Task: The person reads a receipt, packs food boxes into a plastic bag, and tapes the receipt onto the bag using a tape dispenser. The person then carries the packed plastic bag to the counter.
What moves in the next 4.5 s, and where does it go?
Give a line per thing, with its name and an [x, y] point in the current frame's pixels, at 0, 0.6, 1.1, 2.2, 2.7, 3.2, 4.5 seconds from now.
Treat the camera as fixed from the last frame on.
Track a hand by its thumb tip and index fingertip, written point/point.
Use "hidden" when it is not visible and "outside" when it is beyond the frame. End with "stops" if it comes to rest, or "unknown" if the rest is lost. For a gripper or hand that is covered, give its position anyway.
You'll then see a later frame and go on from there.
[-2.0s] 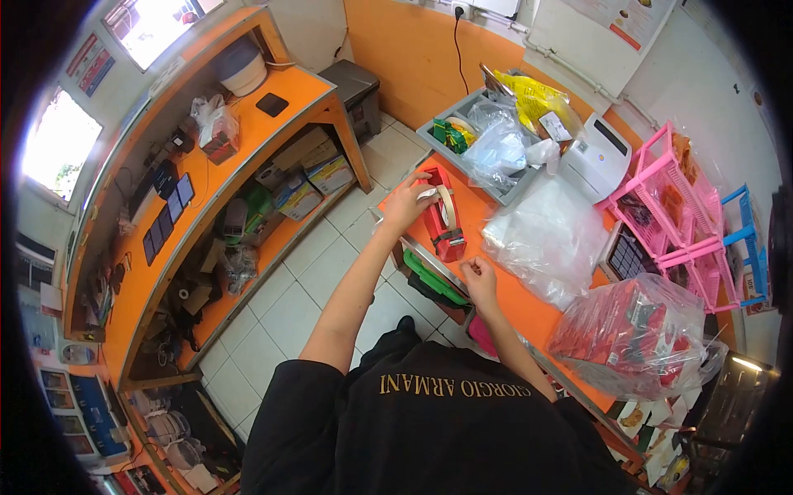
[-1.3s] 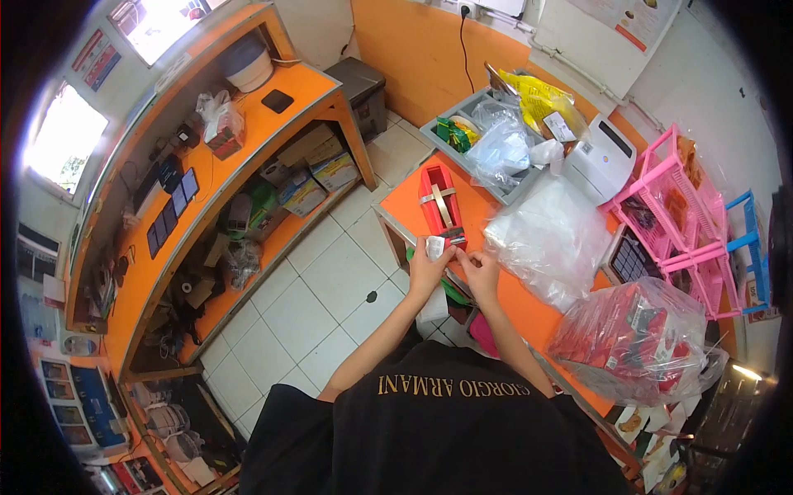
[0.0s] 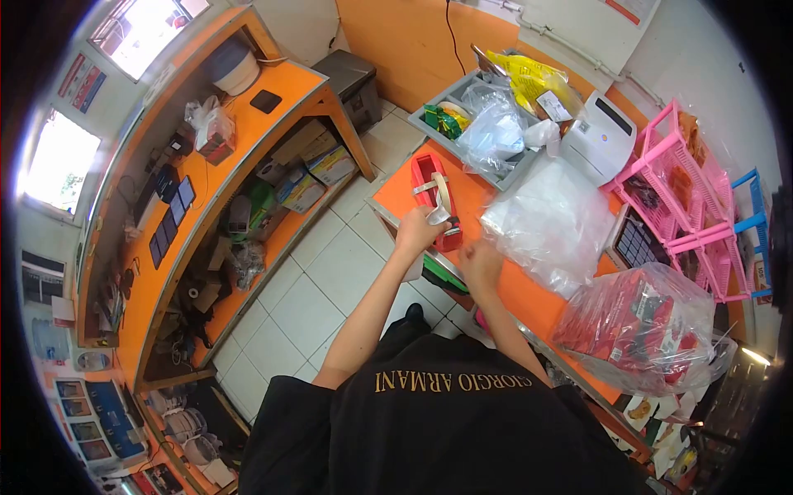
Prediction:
white paper receipt: [436, 218] [417, 278] [417, 296] [418, 255] [428, 209] [434, 200] [435, 201]
left hand: [450, 226]/[438, 219] [416, 227]/[438, 251] [409, 239]/[445, 262] [420, 217]/[424, 220] [453, 217]/[436, 199] stops
right hand: [462, 247]/[472, 258] [446, 246]/[441, 241] [430, 246]/[433, 228] [455, 230]/[458, 239] [458, 254]/[462, 260] [456, 244]/[462, 254] [459, 239]/[464, 254]

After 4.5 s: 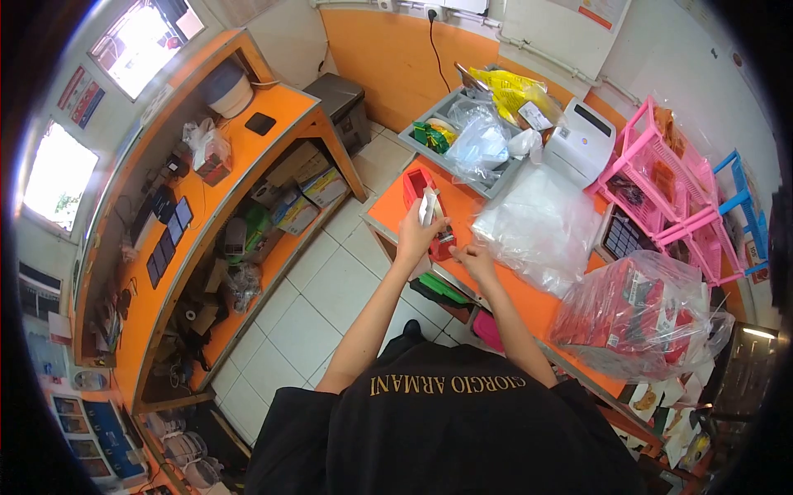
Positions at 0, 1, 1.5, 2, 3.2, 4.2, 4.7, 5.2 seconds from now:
white paper receipt: [428, 210] [432, 212] [435, 214] [435, 217] [406, 238] [399, 225] [518, 253] [686, 362]
left hand: [448, 219]/[432, 208] [453, 220]/[435, 212] [451, 226]/[434, 200] [449, 229]/[436, 202] [390, 202]/[401, 200] [384, 189]/[401, 189] [527, 201]/[544, 207] [721, 342]/[722, 331]
right hand: [452, 246]/[458, 260] [455, 244]/[461, 258] [456, 248]/[460, 268] [454, 242]/[462, 262] [426, 280]/[437, 301] [416, 267]/[426, 256] [514, 314]/[511, 299] [644, 407]/[649, 396]

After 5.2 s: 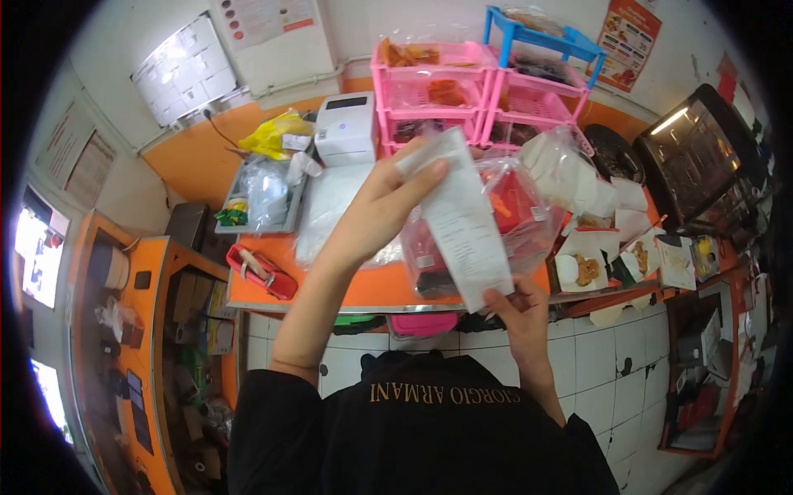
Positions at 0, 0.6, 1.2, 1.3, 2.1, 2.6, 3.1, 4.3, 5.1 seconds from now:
white paper receipt: [461, 220] [509, 174] [506, 152] [513, 154] [531, 193] [554, 156] [521, 145] [476, 163] [472, 159]
left hand: [448, 163]/[467, 151] [508, 143]/[506, 123] [508, 142]/[507, 123] [514, 145]/[512, 125] [535, 175]/[545, 154] [536, 168]/[547, 144] [514, 131]/[514, 112] [467, 136]/[459, 131] [453, 140]/[450, 141]
right hand: [484, 297]/[484, 282] [500, 239]/[526, 230] [534, 225]/[541, 211] [526, 257]/[530, 236] [499, 245]/[521, 243] [561, 209]/[578, 192] [485, 154]/[468, 127] [470, 147]/[467, 139] [461, 148]/[457, 146]

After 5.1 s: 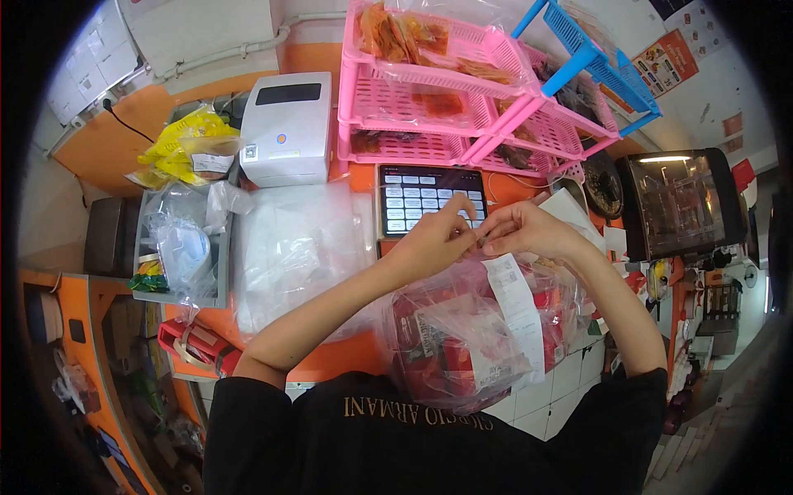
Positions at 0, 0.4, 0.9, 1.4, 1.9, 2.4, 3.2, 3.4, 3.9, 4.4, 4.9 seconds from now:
white paper receipt: [518, 316] [516, 309] [506, 312] [509, 317] [519, 320] [525, 324] [526, 318] [524, 323] [522, 325] [543, 376] [524, 434]
clear plastic bag of red food boxes: [477, 332] [482, 331] [480, 330] [479, 330] [482, 327] [483, 332] [483, 333] [480, 333] [488, 328] [515, 379] [497, 433]
left hand: [477, 234]/[470, 230] [489, 332]/[502, 310] [472, 368]/[491, 307] [492, 373]/[497, 321] [505, 347]/[497, 293] [504, 351]/[495, 295] [496, 330]/[489, 281] [488, 292]/[488, 275] [468, 248]/[474, 232] [525, 397]/[562, 372] [471, 435]/[485, 437]
right hand: [487, 251]/[477, 236] [495, 238]/[483, 220] [471, 266]/[461, 257] [472, 280]/[462, 266] [477, 223]/[476, 217] [483, 263]/[489, 261] [478, 284]/[480, 253] [475, 282]/[480, 250] [565, 261]/[590, 228] [626, 327]/[628, 309] [641, 393]/[641, 388]

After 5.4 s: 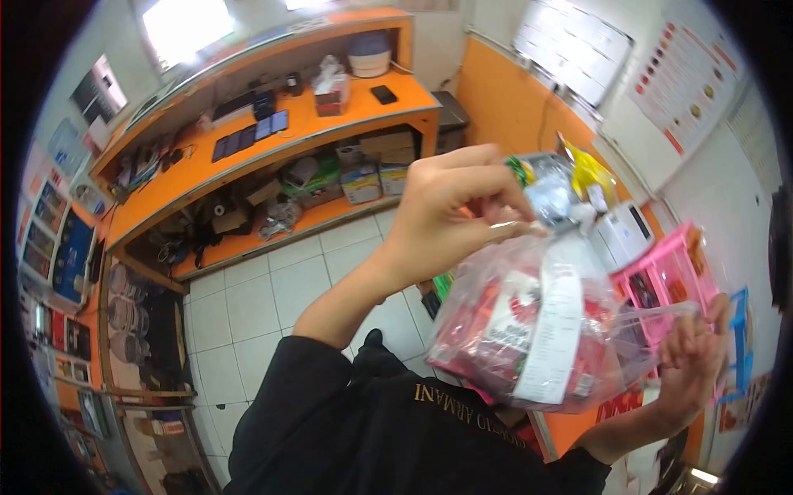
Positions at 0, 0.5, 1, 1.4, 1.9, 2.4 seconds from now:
white paper receipt: [554, 332] [295, 131] [271, 60] [284, 39] [309, 40] [311, 24]
clear plastic bag of red food boxes: [530, 328] [288, 145] [267, 68] [279, 47] [306, 46] [309, 29]
left hand: [517, 229]/[525, 211] [247, 110]/[243, 104] [230, 55]/[227, 52] [256, 33]/[255, 30] [277, 36]/[275, 35] [270, 27]/[269, 23]
right hand: [711, 337]/[708, 321] [350, 57]/[355, 57] [286, 17]/[286, 19] [301, 9]/[300, 10] [318, 10]/[318, 13] [346, 6]/[350, 7]

